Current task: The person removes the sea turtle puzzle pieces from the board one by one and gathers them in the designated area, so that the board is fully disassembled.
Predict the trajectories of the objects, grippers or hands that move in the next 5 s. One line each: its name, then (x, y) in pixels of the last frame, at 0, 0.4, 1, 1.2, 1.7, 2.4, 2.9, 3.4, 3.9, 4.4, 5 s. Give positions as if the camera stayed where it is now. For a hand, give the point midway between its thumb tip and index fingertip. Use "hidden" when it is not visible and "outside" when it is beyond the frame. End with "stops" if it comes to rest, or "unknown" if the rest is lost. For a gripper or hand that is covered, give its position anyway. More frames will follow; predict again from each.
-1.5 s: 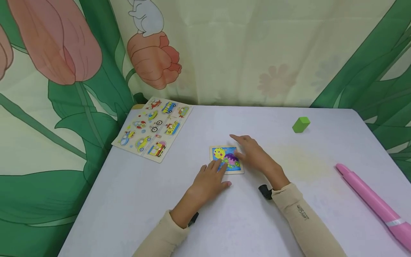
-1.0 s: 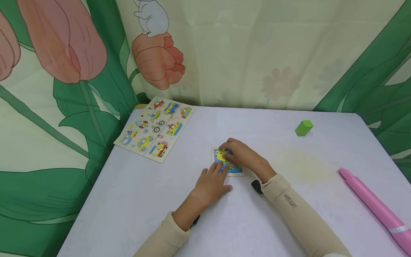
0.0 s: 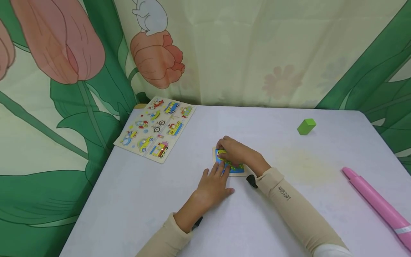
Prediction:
blue and yellow turtle head corner piece: (220, 153) (220, 152) (221, 152) (220, 152) (221, 151) (221, 150) (254, 143) stops
right hand: (220, 154) (220, 154) (219, 154) (219, 154) (219, 152) (222, 151) (258, 143) (258, 143) (256, 142) (227, 155) (227, 155)

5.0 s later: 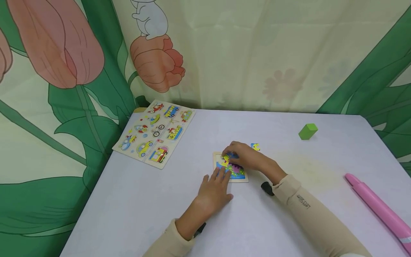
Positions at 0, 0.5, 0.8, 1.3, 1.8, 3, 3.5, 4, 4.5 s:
blue and yellow puzzle edge piece: (230, 157) (231, 158) (231, 158) (236, 152) (267, 148) (263, 148) (267, 147) stops
right hand: (228, 160) (231, 159) (232, 159) (240, 154) (271, 148) (257, 150) (239, 160) stops

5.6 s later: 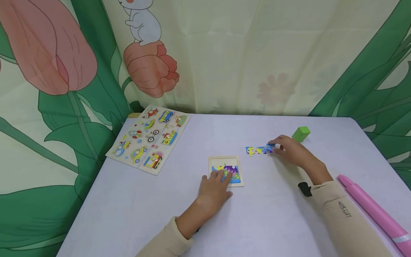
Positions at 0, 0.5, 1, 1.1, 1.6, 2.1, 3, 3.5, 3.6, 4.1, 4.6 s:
blue and yellow turtle neck piece: (217, 169) (217, 169) (217, 169) (217, 169) (217, 169) (217, 169) (217, 170) (218, 170) (217, 170) (219, 166) (262, 156)
left hand: (234, 185) (234, 185) (232, 184) (233, 184) (232, 184) (225, 190) stops
right hand: (273, 149) (277, 150) (269, 148) (259, 150) (230, 164) (230, 164) (221, 171) (221, 170) (221, 170) (226, 162) (270, 158)

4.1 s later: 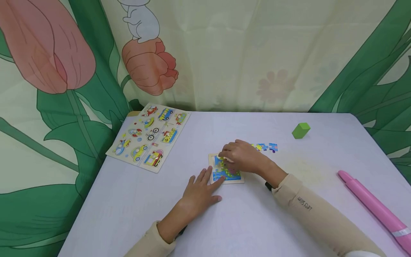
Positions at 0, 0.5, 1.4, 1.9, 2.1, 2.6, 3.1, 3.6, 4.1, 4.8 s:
blue and yellow turtle neck piece: (220, 163) (262, 154) (252, 158) hidden hidden hidden hidden hidden hidden (253, 160)
purple and green puzzle center piece: (227, 167) (227, 167) (227, 167) (227, 167) (228, 167) (227, 167) (227, 166) (227, 165) (230, 159) (266, 157)
left hand: (225, 189) (225, 189) (226, 188) (233, 191) (235, 194) (235, 193) (234, 190) stops
right hand: (226, 159) (270, 155) (249, 158) (230, 166) (230, 166) (230, 166) (230, 166) (229, 165) (234, 156) (270, 154)

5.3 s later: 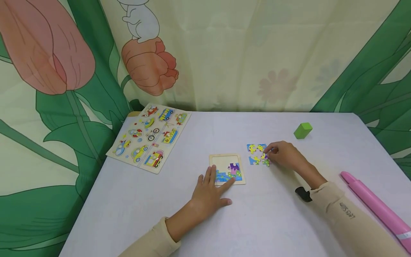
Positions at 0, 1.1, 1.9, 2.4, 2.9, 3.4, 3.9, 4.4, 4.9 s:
purple turtle shell edge piece: (234, 167) (234, 167) (234, 167) (234, 166) (256, 154) (278, 158) stops
left hand: (235, 191) (235, 191) (237, 192) (238, 192) (238, 192) (238, 192) (237, 192) (217, 173) (216, 171)
right hand: (269, 155) (238, 168) (237, 168) (239, 166) (261, 154) (283, 156) (274, 156) (239, 171) (225, 174)

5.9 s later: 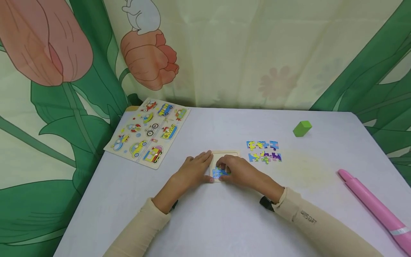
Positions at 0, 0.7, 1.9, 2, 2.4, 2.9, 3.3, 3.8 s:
blue water puzzle corner piece: (218, 173) (219, 172) (256, 170) (256, 170) (256, 171) hidden hidden hidden
right hand: (221, 174) (221, 174) (261, 171) (261, 172) (259, 171) (229, 177) stops

